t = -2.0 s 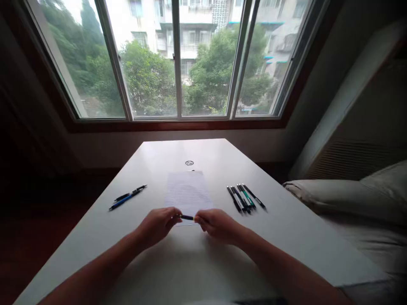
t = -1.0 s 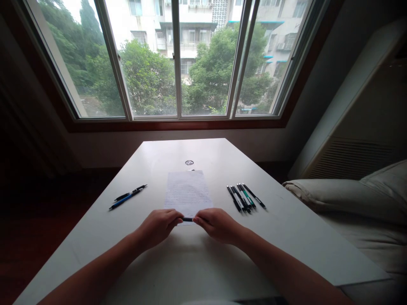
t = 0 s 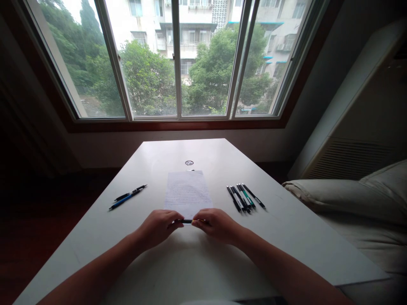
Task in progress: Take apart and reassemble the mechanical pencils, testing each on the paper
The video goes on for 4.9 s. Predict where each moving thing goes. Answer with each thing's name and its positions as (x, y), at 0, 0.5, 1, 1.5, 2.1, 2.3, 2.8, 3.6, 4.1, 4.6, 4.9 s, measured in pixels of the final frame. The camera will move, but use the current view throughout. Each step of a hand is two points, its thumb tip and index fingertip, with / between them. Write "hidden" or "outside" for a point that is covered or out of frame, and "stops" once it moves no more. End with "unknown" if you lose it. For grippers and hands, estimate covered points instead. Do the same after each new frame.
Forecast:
yellow and black mechanical pencil: (192, 222) (192, 219) (192, 220) (192, 220) (193, 218) (193, 216) (190, 222) (188, 215) (204, 199) (222, 193) (222, 199)
left hand: (182, 226)/(184, 222) (182, 223)/(182, 220) (181, 223)/(178, 222) (182, 224)/(181, 216) (182, 223)/(183, 211) (182, 223)/(184, 213) (184, 230)/(178, 233) (182, 222)/(178, 221) (184, 224)/(184, 203) (183, 236)/(187, 214) (183, 236)/(187, 214)
right hand: (195, 225)/(194, 225) (195, 219)/(193, 222) (196, 221)/(194, 223) (195, 221)/(194, 224) (196, 219)/(194, 222) (195, 219)/(195, 220) (192, 226)/(189, 214) (195, 219)/(193, 204) (202, 203)/(200, 205) (234, 179)/(226, 197) (234, 182)/(229, 200)

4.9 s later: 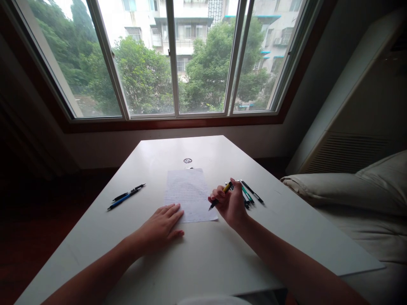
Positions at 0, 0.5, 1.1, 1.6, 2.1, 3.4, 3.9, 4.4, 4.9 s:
yellow and black mechanical pencil: (220, 196) (217, 202) (207, 206) (209, 204) (207, 205) (208, 203) stops
right hand: (232, 179)/(228, 196) (213, 185)/(208, 191) (197, 205)/(197, 200) (199, 209)/(199, 210) (198, 211)/(198, 211) (200, 210)/(199, 212) (201, 208)/(201, 210) (202, 206)/(202, 208) (201, 209)/(201, 210)

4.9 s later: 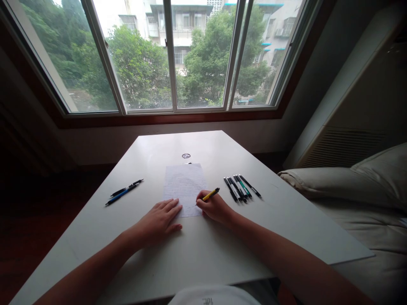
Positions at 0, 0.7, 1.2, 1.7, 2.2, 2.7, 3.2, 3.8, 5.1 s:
yellow and black mechanical pencil: (208, 197) (207, 197) (207, 186) (208, 186) (221, 186) (229, 190) stops
blue mechanical pencil with black grip: (119, 197) (119, 197) (119, 197) (119, 197) (119, 197) (119, 197) (127, 190) (127, 189) (165, 194)
left hand: (180, 227)/(185, 207) (180, 227)/(184, 207) (181, 227)/(184, 207) (180, 227)/(184, 207) (180, 227)/(183, 207) (175, 214)/(177, 201) (133, 189)/(130, 187) (132, 188)/(128, 187) (168, 198)/(170, 193)
right hand: (199, 203)/(199, 204) (199, 196)/(196, 195) (207, 192)/(199, 179) (207, 187)/(202, 176) (222, 189)/(218, 186) (202, 202)/(196, 200) (199, 206)/(194, 205) (214, 188)/(212, 184) (187, 210)/(184, 194)

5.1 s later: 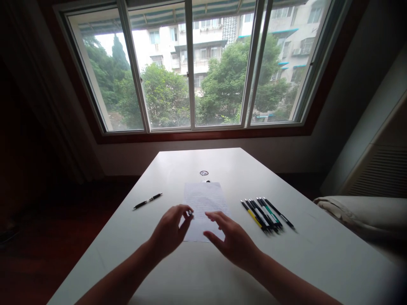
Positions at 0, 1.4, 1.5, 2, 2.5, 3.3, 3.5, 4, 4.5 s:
blue mechanical pencil with black grip: (189, 213) (211, 228) stops
left hand: (190, 217)/(192, 213) (197, 225)/(194, 233) (197, 226)/(194, 234) (197, 227)/(195, 236) (198, 230)/(196, 229) (197, 227)/(191, 234) (197, 229)/(196, 225) (198, 231)/(197, 225) (197, 227)/(194, 228)
right hand: (208, 233)/(205, 215) (213, 228)/(213, 231) (213, 228)/(212, 231) (214, 232)/(213, 228) stops

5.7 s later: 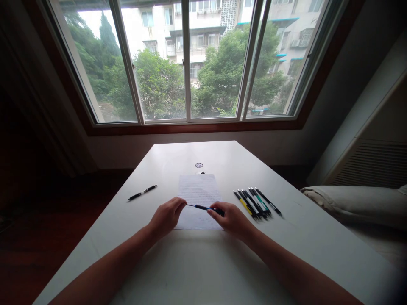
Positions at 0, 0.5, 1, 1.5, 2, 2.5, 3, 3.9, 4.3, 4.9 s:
blue mechanical pencil with black grip: (209, 209) (216, 203) (208, 219) (208, 217) (206, 225) (209, 213) (210, 213) (221, 212) (224, 216) (220, 213)
thin refill tube: (190, 205) (185, 197) (194, 214) (208, 221) stops
small conical pencil tip: (186, 204) (178, 197) hidden hidden hidden hidden (176, 209) stops
left hand: (184, 205)/(187, 206) (176, 197)/(178, 202) (191, 214)/(192, 214) (185, 218)/(189, 217) (192, 218)/(194, 219) (190, 214)/(192, 214) (177, 204)/(179, 204) (180, 212)/(183, 210) (200, 239)/(199, 238) (196, 231)/(196, 236)
right hand: (210, 211)/(209, 212) (215, 206)/(215, 209) (207, 223)/(208, 227) (209, 222)/(211, 226) (208, 228)/(208, 231) (210, 218)/(214, 223) (208, 216)/(213, 219) (221, 213)/(225, 213) (220, 205)/(226, 209) (219, 214)/(224, 214)

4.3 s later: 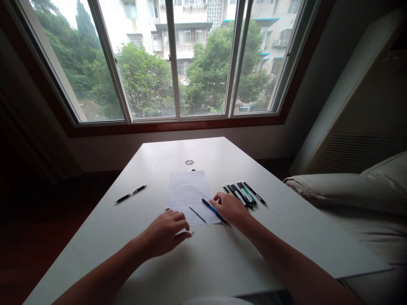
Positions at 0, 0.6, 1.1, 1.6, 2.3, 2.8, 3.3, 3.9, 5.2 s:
blue mechanical pencil with black grip: (214, 210) (210, 208) (212, 211) (207, 211) (178, 208) (177, 208) (183, 219) (183, 221) (204, 207)
thin refill tube: (198, 215) (198, 215) (198, 215) (198, 215) (193, 216) (198, 215) (214, 190) (211, 193) (206, 187)
small metal spring: (191, 232) (188, 231) hidden hidden (171, 239) (171, 239) (171, 239) (171, 239) (172, 245)
left hand: (190, 235)/(189, 234) (187, 228)/(186, 232) (178, 210)/(179, 210) (183, 226)/(186, 227) (179, 214)/(175, 219) (176, 215)/(174, 220) (180, 224)/(179, 229) (182, 225)/(180, 230) (171, 245)/(173, 245)
right hand: (210, 200)/(215, 203) (209, 208)/(214, 209) (210, 206)/(215, 210) (207, 210)/(211, 211) (196, 220)/(197, 217) (204, 223)/(205, 223) (206, 198)/(206, 200) (204, 201)/(204, 203) (203, 202)/(202, 201)

